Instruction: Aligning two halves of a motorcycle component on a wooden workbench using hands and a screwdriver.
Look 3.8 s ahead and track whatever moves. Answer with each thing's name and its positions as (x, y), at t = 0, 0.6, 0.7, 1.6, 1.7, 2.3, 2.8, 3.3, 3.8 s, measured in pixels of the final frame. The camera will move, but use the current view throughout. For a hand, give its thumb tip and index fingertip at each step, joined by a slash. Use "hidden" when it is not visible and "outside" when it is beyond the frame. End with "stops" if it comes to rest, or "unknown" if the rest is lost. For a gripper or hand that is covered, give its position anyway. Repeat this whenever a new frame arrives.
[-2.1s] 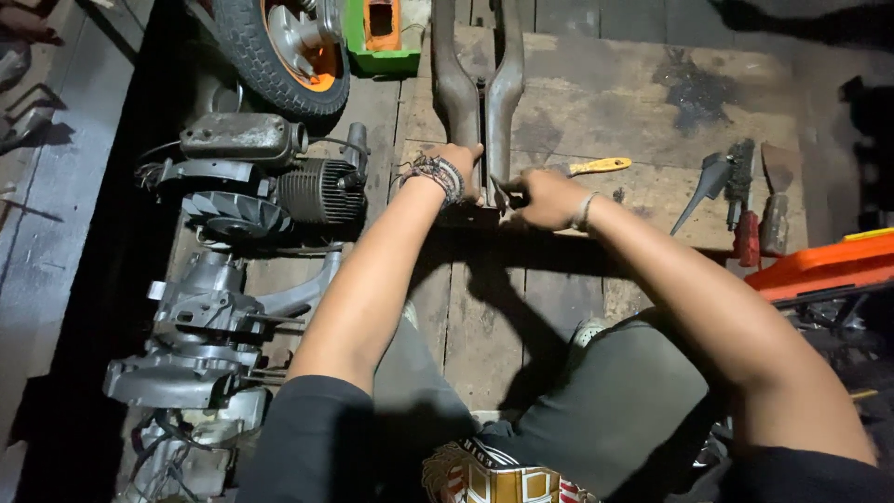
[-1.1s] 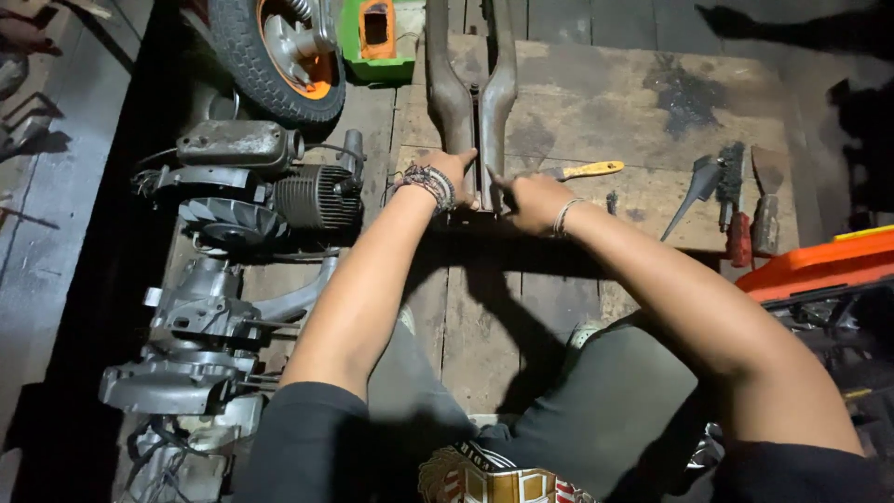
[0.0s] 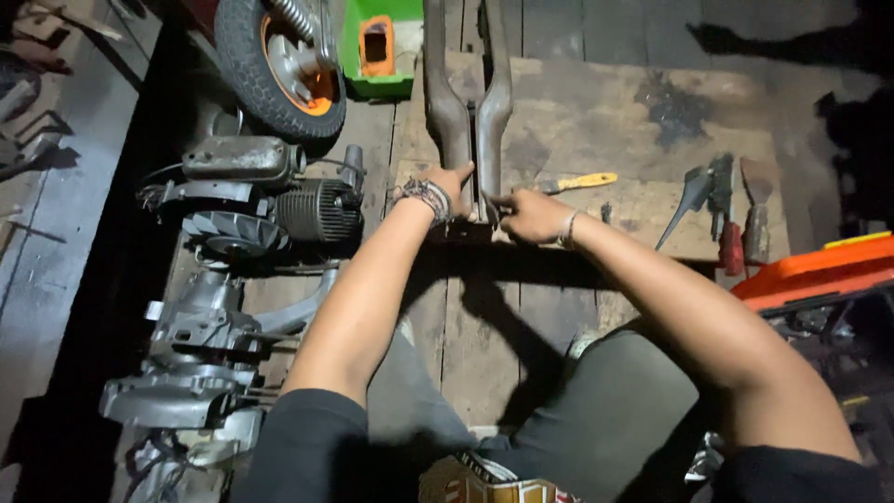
left hand: (472, 212)/(470, 164) (475, 214)/(470, 165) (475, 213)/(472, 166) (476, 209)/(469, 166) (476, 213)/(468, 171) (473, 210)/(462, 182) (473, 211)/(465, 177) (474, 209)/(465, 178) (478, 210)/(461, 186)
right hand: (498, 226)/(493, 217) (490, 222)/(493, 213) (492, 221)/(496, 210) (491, 243)/(508, 233) (488, 231)/(500, 214) (493, 225)/(491, 195) (493, 228)/(494, 202) (489, 238)/(493, 213) (492, 236)/(495, 212)

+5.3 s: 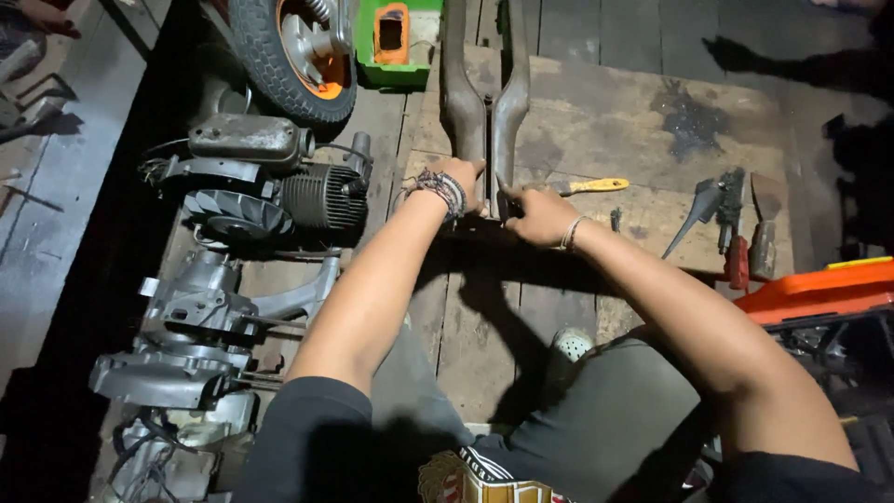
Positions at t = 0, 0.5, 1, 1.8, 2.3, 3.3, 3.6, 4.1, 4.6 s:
small dark-handled screwdriver: (506, 198) (504, 206) (502, 205) (487, 190) (491, 198) (506, 211) stops
left hand: (485, 205)/(482, 167) (483, 203)/(481, 169) (486, 206)/(482, 167) (483, 198)/(475, 182) (466, 192)/(459, 171) (479, 213)/(476, 189) (478, 209)/(477, 182) (480, 212)/(478, 191) (479, 220)/(479, 187)
right hand: (502, 227)/(506, 207) (502, 227)/(517, 219) (502, 220)/(512, 215) (490, 213)/(491, 181) (485, 212)/(483, 183) (508, 221)/(499, 187) (506, 222)/(498, 190) stops

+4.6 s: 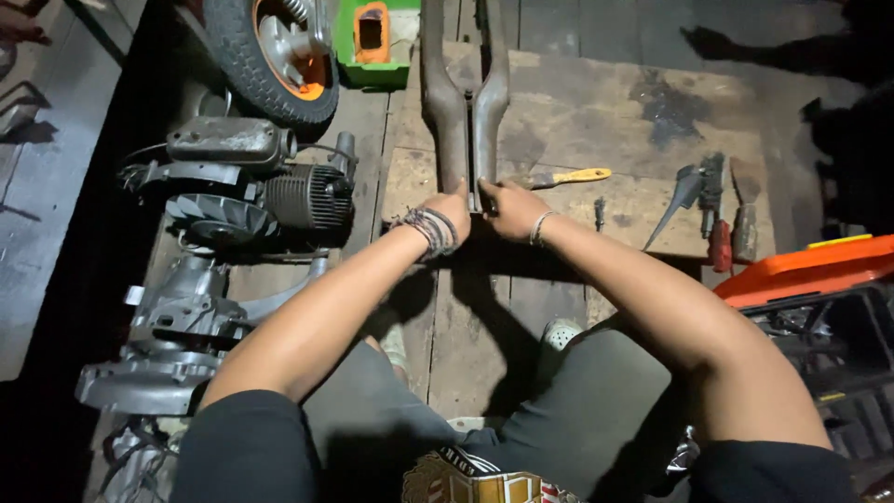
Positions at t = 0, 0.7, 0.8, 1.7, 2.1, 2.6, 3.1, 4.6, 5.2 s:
right hand: (483, 218)/(479, 184) (481, 217)/(479, 185) (482, 215)/(479, 182) (480, 239)/(481, 178) (483, 239)/(480, 177) (492, 242)/(481, 180) stops

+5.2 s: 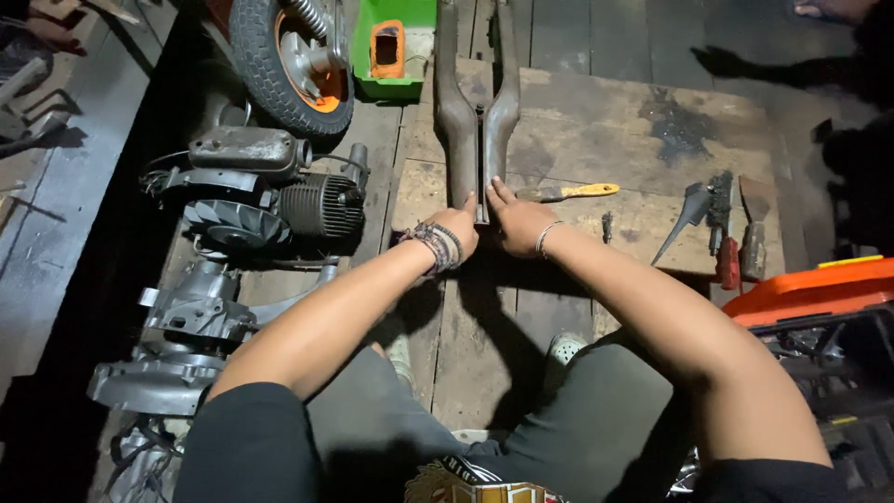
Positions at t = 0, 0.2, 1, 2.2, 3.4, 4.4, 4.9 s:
left hand: (474, 231)/(471, 197) (470, 221)/(470, 185) (473, 226)/(471, 192) (471, 236)/(473, 197) (477, 249)/(471, 216) (474, 247)/(471, 213) (472, 240)/(469, 206)

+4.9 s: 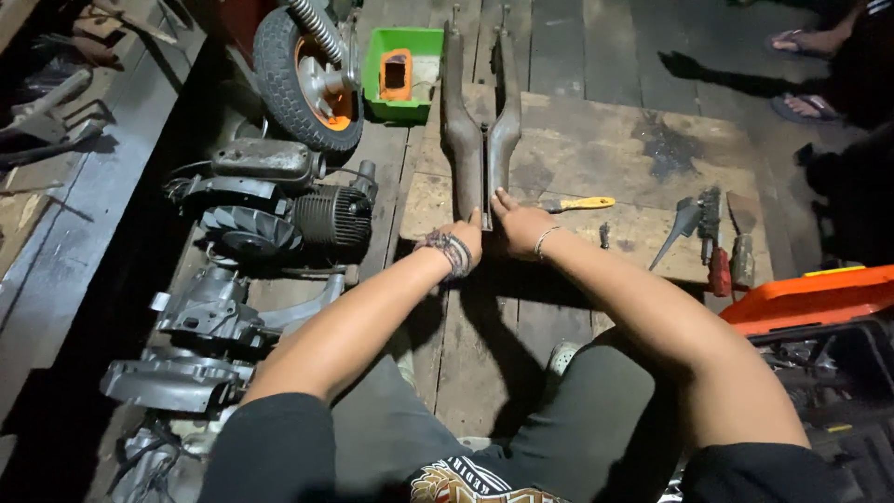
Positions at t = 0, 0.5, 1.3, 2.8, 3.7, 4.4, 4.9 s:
left hand: (474, 244)/(472, 214) (474, 238)/(472, 205) (473, 223)/(472, 190) (473, 265)/(473, 229) (473, 272)/(472, 232) (472, 247)/(472, 210) (470, 245)/(471, 211)

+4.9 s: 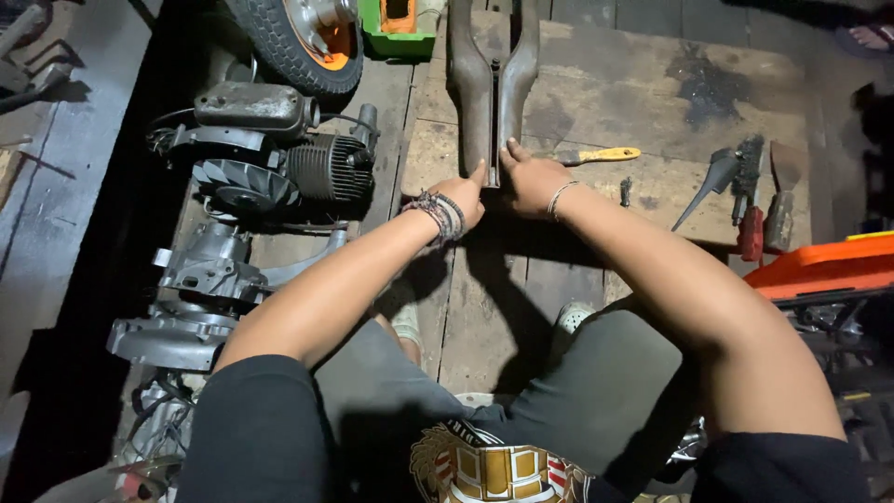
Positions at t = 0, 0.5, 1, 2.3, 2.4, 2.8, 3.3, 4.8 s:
left hand: (478, 202)/(479, 163) (480, 200)/(482, 159) (475, 196)/(480, 154) (477, 233)/(481, 193) (472, 231)/(479, 191) (474, 233)/(481, 190) (477, 223)/(480, 182) (483, 169)/(482, 135)

